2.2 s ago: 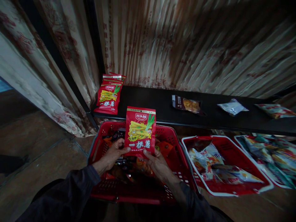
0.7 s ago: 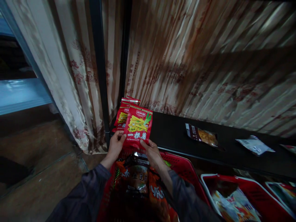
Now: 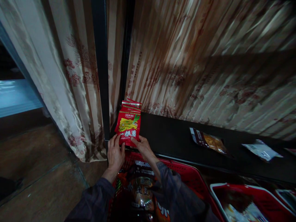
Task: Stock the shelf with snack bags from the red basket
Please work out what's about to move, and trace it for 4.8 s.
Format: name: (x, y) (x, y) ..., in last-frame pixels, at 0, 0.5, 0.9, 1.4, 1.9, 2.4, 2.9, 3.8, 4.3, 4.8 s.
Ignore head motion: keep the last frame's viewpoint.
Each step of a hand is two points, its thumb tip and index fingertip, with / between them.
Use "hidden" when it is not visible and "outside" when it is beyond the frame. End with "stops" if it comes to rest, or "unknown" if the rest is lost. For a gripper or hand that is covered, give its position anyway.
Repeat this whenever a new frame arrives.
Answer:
left hand: (122, 143)/(121, 135) (126, 144)/(127, 134) (128, 143)/(128, 135) (127, 141)/(128, 132) (127, 138)/(125, 128) (127, 136)/(124, 126) stops
right hand: (131, 137)/(130, 136) (129, 139)/(129, 135) (139, 133)/(138, 132) (137, 126)/(136, 124) (136, 123)/(137, 123) (135, 120)/(136, 120) (136, 118)/(136, 118) (136, 119)/(137, 117) (137, 118)/(137, 118) (139, 120)/(137, 120)

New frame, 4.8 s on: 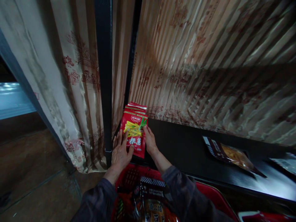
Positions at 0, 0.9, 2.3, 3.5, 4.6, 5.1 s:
left hand: (130, 145)/(127, 132) (129, 143)/(126, 132) (132, 149)/(133, 140) (130, 142)/(122, 130) (129, 144)/(129, 134) (128, 143)/(129, 136)
right hand: (145, 127)/(142, 126) (140, 129)/(140, 131) (137, 144)/(143, 135) (138, 136)/(138, 136) (138, 137)/(140, 135) (121, 124)/(121, 117)

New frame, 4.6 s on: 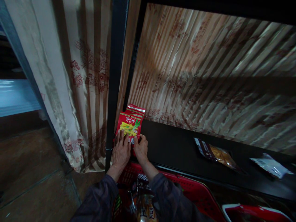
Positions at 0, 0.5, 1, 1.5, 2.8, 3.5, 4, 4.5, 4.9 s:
left hand: (129, 143)/(129, 134) (128, 143)/(128, 136) (128, 143)/(127, 136) (128, 144)/(128, 136) (128, 165)/(129, 151) (130, 166)/(133, 154) outside/(149, 217) outside/(141, 219) (135, 201)/(134, 187)
right hand: (136, 138)/(138, 135) (121, 125)/(121, 119) (120, 124)/(123, 119) (133, 122)/(134, 116) (135, 152)/(137, 144) (141, 154)/(140, 147) outside/(150, 220) outside outside

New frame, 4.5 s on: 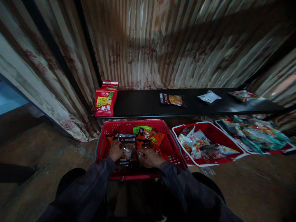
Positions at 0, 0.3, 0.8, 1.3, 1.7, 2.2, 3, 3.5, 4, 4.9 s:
orange and black snack bag: (111, 140) hidden hidden hidden (115, 137) (119, 131) (136, 141) (138, 141) (134, 143) (137, 141)
left hand: (122, 148)/(123, 144) (119, 137)/(118, 133) (119, 139)/(119, 137) (117, 142)/(119, 136) (118, 142)/(119, 139) (115, 127)/(115, 129) (125, 130)/(123, 125) (125, 129)/(124, 131) (130, 135)/(129, 137) (135, 139)/(136, 136)
right hand: (141, 156)/(136, 152) (141, 149)/(138, 149) (143, 147)/(139, 149) (144, 145)/(140, 145) (143, 145)/(140, 145) (143, 142)/(139, 142) (143, 143)/(136, 137) (146, 141)/(137, 141) (140, 139)/(138, 134) (146, 133)/(147, 134)

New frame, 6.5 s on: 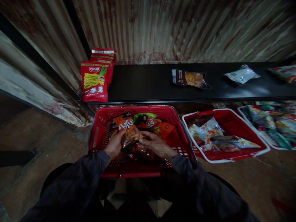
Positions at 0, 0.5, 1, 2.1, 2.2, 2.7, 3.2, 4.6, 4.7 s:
orange and black snack bag: (128, 131) (128, 128) (133, 125) (135, 123) (135, 123) (133, 125) (130, 131) (126, 128) (126, 129)
left hand: (128, 128)/(127, 126) (128, 127)/(127, 126) (136, 140)/(130, 127) (130, 133)/(124, 121) (128, 131)/(124, 121) (122, 124)/(124, 120) (120, 121)/(125, 120) (112, 118)/(118, 116) (112, 119)/(119, 118)
right hand: (140, 140)/(138, 134) (140, 138)/(143, 135) (143, 135)/(146, 132) (144, 135)/(143, 126) (144, 135)/(144, 125) (145, 143)/(135, 137) (136, 156)/(126, 152) (138, 138)/(139, 131) (137, 140)/(136, 134)

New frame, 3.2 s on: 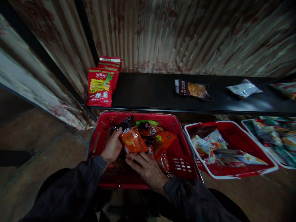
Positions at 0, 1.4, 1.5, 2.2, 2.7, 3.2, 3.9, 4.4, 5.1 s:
orange and black snack bag: (132, 138) (128, 135) (128, 136) (133, 135) (137, 130) (147, 144) (150, 142) (147, 142) (151, 146)
left hand: (122, 128)/(127, 126) (114, 123)/(121, 122) (115, 125)/(122, 124) (120, 124)/(125, 122) (137, 143)/(136, 132) (142, 155)/(141, 138) (140, 148)/(142, 146) (133, 146)/(137, 144) (140, 151)/(141, 153)
right hand: (137, 166)/(127, 160) (140, 147)/(141, 139) (138, 149)/(138, 142) (140, 151)/(139, 141) (145, 146)/(144, 137) (158, 130)/(157, 129) (163, 128)/(159, 128) (160, 131)/(159, 126) (163, 129)/(164, 130)

